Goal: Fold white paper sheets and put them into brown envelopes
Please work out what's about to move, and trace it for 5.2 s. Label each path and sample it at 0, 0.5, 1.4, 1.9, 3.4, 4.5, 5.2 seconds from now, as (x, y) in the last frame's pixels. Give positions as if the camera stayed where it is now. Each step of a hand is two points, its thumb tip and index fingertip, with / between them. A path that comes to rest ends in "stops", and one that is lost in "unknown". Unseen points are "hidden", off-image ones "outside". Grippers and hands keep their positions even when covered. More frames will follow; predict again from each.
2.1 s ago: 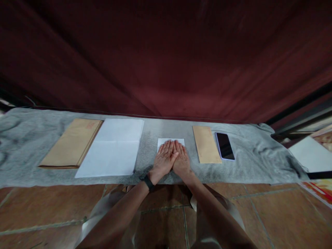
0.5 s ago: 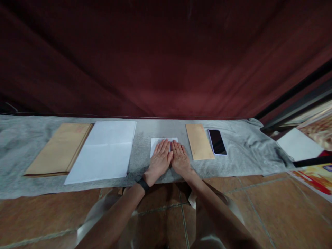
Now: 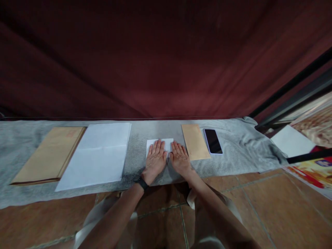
left hand: (165, 153)/(163, 143) (162, 155)/(164, 144) (158, 153)/(156, 143) (156, 152)/(154, 142) (150, 147)/(148, 140) (150, 151)/(152, 139) (151, 150)/(151, 138)
right hand: (172, 154)/(172, 144) (163, 154)/(163, 144) (168, 153)/(170, 143) (170, 153)/(173, 142) (161, 161)/(163, 149) (177, 149)/(175, 144) (163, 160)/(163, 149)

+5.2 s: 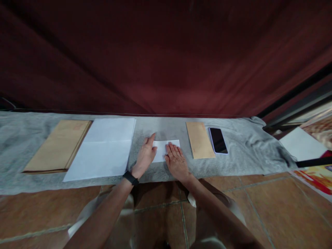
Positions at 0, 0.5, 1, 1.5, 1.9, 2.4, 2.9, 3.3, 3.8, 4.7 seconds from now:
left hand: (155, 146)/(155, 134) (173, 158)/(170, 145) (164, 156)/(160, 144) (160, 155)/(160, 145) (161, 155)/(159, 144) (158, 154)/(156, 143) (169, 161)/(170, 150) (163, 159)/(163, 148) (160, 157)/(160, 145) (102, 137)/(82, 129)
right hand: (166, 156)/(167, 146) (170, 159)/(169, 147) (175, 156)/(176, 145) (166, 157)/(165, 146) (167, 157)/(167, 146) (173, 155)/(173, 144) (173, 155)/(173, 144) (175, 154)/(175, 143) (175, 151)/(175, 141) (163, 156)/(164, 145)

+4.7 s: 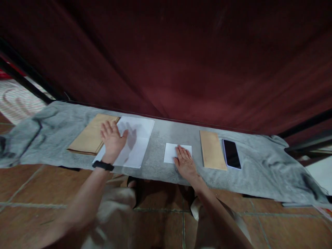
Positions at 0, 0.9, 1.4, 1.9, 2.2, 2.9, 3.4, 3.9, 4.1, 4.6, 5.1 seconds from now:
brown envelope: (94, 133) hidden hidden (143, 142) (139, 142) stops
right hand: (175, 158)/(177, 148) (175, 159)/(176, 149) (175, 159)/(176, 149) (174, 153)/(173, 147) (175, 156)/(174, 147) (178, 160)/(175, 149) (182, 158)/(184, 148) (180, 157)/(181, 147) (178, 158)/(178, 149) (181, 158)/(183, 148) (186, 155)/(187, 146)

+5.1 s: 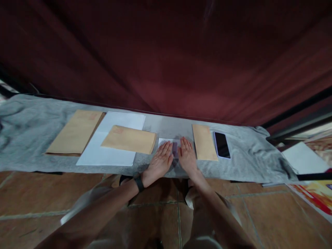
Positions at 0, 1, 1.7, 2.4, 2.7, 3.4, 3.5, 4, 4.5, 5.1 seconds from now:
left hand: (172, 156)/(172, 145) (170, 155)/(170, 143) (164, 152)/(171, 146) (167, 158)/(172, 152) (165, 159)/(170, 152) (177, 155)/(174, 143) (177, 155)/(174, 143) (174, 159)/(169, 145) (171, 157)/(172, 146) (170, 160)/(171, 149)
right hand: (179, 149)/(180, 140) (182, 147)/(182, 143) (188, 150)/(181, 149) (176, 151)/(171, 148) (175, 151)/(171, 146) (173, 157)/(171, 145) (173, 156)/(172, 144) (178, 153)/(183, 144) (175, 154)/(176, 144) (180, 148)/(180, 141)

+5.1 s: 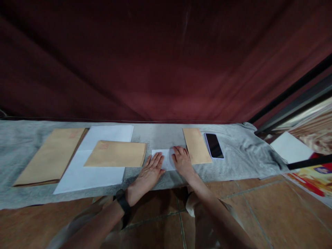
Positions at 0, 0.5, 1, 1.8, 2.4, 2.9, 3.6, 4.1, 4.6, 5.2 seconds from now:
folded white paper: (166, 159) (166, 159) (166, 159) (165, 158) (165, 159) (166, 159) (166, 159) (168, 159) (166, 147) (166, 158)
left hand: (163, 170)/(164, 158) (160, 167)/(163, 156) (163, 165)/(163, 152) (163, 164)/(162, 152) (160, 165)/(157, 153) (167, 171)/(165, 156) (162, 171)/(157, 158) (160, 157)/(164, 147) (156, 153)/(161, 152) (155, 167)/(165, 156)
right hand: (173, 155)/(172, 148) (165, 162)/(163, 153) (167, 163)/(166, 152) (169, 160)/(169, 150) (169, 162)/(173, 151) (173, 159)/(174, 150) (173, 158)/(172, 148) (177, 153)/(174, 150) (179, 151)/(174, 151) (166, 162)/(165, 153)

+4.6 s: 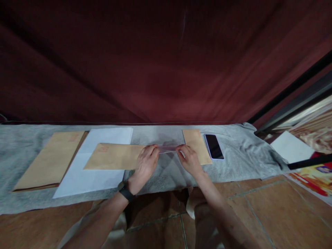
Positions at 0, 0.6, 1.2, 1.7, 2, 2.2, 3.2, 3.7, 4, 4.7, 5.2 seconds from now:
folded white paper: (166, 149) (166, 160) stops
left hand: (156, 155)/(160, 154) (155, 169)/(165, 158) (154, 169)/(165, 157) (158, 168)/(164, 157) (158, 167)/(163, 157) (160, 168)/(163, 157) (165, 164)/(159, 152) (162, 163)/(159, 152) (161, 165)/(158, 153) (147, 161)/(142, 146) (148, 167)/(147, 147)
right hand: (179, 153)/(174, 153) (166, 165)/(165, 155) (170, 157)/(170, 148) (169, 158)/(169, 151) (166, 161)/(167, 152) (166, 162)/(166, 152) (173, 162)/(177, 151) (170, 164)/(172, 152) (169, 164)/(174, 152) (171, 162)/(174, 152) (163, 165)/(163, 154)

